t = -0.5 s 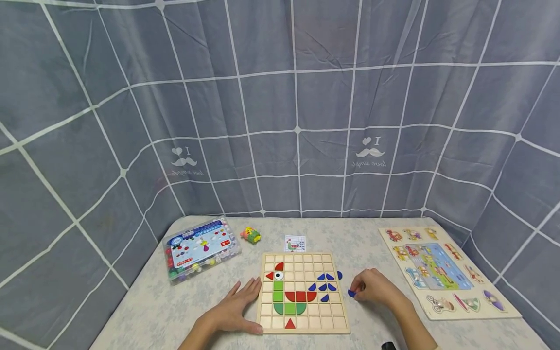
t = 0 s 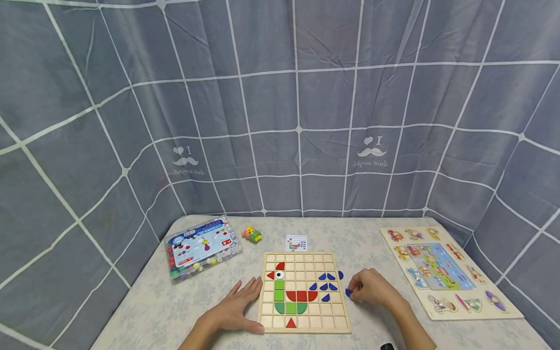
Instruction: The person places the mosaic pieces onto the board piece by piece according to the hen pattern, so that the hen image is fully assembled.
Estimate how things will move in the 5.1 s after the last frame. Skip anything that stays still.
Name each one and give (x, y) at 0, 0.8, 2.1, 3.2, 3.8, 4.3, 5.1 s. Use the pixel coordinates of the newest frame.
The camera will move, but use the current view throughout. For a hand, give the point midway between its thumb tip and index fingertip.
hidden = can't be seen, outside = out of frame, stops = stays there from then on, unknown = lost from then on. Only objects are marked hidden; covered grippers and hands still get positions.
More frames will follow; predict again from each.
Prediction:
blue semicircular mosaic piece: (348, 292) (334, 298) stops
blue semicircular mosaic piece: (340, 275) (340, 275) (340, 275) (346, 281) (349, 285) (344, 302) hidden
right hand: (348, 298) (333, 303) (341, 284) (346, 286) (349, 291) (345, 307) unknown

